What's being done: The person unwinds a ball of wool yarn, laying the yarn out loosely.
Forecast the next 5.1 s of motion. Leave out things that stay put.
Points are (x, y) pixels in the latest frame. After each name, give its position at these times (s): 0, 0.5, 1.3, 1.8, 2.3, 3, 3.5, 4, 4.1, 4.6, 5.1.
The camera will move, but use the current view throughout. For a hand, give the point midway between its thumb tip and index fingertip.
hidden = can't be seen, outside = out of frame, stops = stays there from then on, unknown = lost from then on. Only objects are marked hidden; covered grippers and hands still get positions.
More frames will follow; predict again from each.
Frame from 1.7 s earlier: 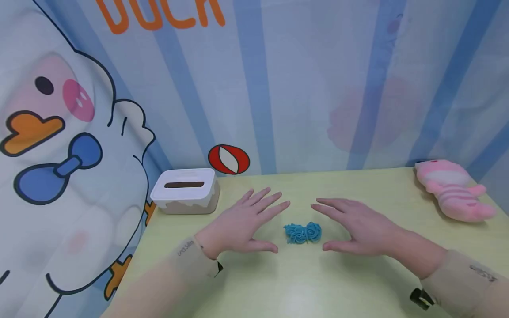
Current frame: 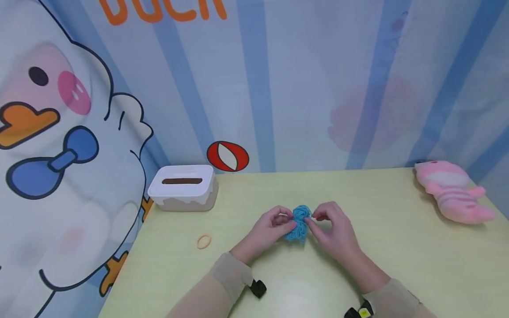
ball of blue yarn: (300, 223) (296, 219) (290, 223) (282, 222) (279, 220) (276, 222) (273, 222) (274, 219) (274, 218) (271, 221) (272, 216)
left hand: (291, 215) (289, 212) (289, 207) (287, 206) (282, 202) (283, 207) (283, 207) (281, 206) (281, 206) (280, 203) (279, 200)
right hand: (304, 215) (297, 216) (297, 218) (303, 218) (308, 216) (320, 212) (330, 212) (341, 211) (343, 211) (350, 212) (353, 210)

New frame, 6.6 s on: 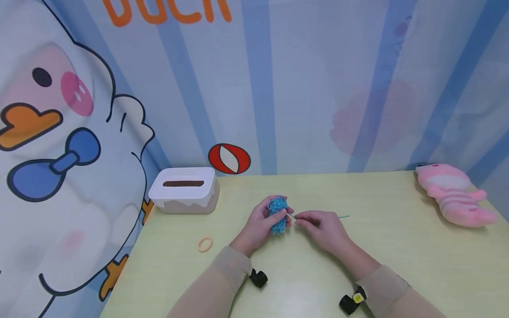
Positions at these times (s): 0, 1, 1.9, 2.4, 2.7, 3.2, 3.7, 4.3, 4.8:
right hand: (292, 215) (313, 210) (340, 207) (357, 204) (365, 200) (364, 205) (324, 206) (286, 220) (304, 211)

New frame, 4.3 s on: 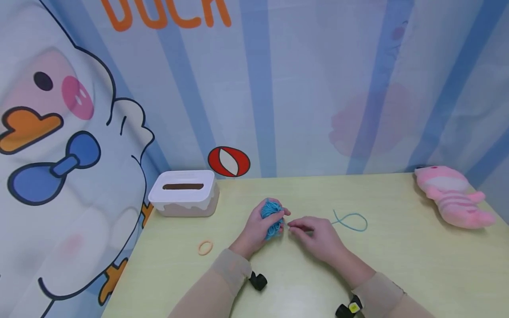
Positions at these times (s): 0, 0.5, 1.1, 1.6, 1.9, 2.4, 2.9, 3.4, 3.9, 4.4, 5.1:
right hand: (286, 222) (304, 213) (336, 206) (352, 203) (357, 202) (356, 208) (351, 203) (298, 212) (287, 217) (303, 210) (338, 203)

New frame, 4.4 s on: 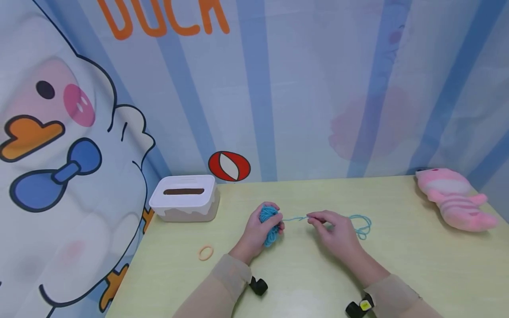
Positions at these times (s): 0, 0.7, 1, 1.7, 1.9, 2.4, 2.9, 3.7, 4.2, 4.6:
right hand: (304, 214) (339, 207) (350, 205) (358, 208) (350, 204) (296, 213) (293, 218) (332, 206) (351, 202) (358, 202)

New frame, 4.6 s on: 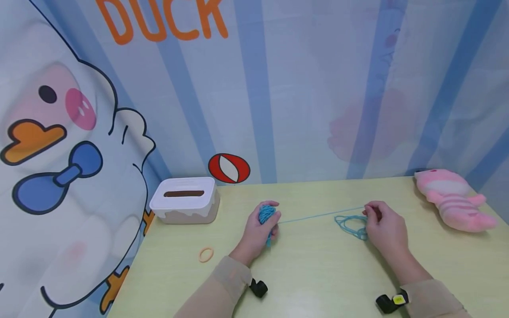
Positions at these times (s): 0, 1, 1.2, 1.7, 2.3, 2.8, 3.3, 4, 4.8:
right hand: (357, 203) (329, 207) (305, 214) (284, 220) (306, 209) (333, 204) (347, 203) (355, 210) (341, 205)

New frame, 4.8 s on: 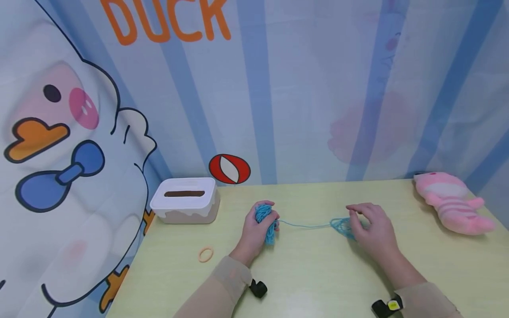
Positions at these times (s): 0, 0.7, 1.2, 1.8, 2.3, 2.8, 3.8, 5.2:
right hand: (341, 206) (282, 218) (302, 213) (339, 210) (358, 212) (351, 218) (279, 219) (345, 207)

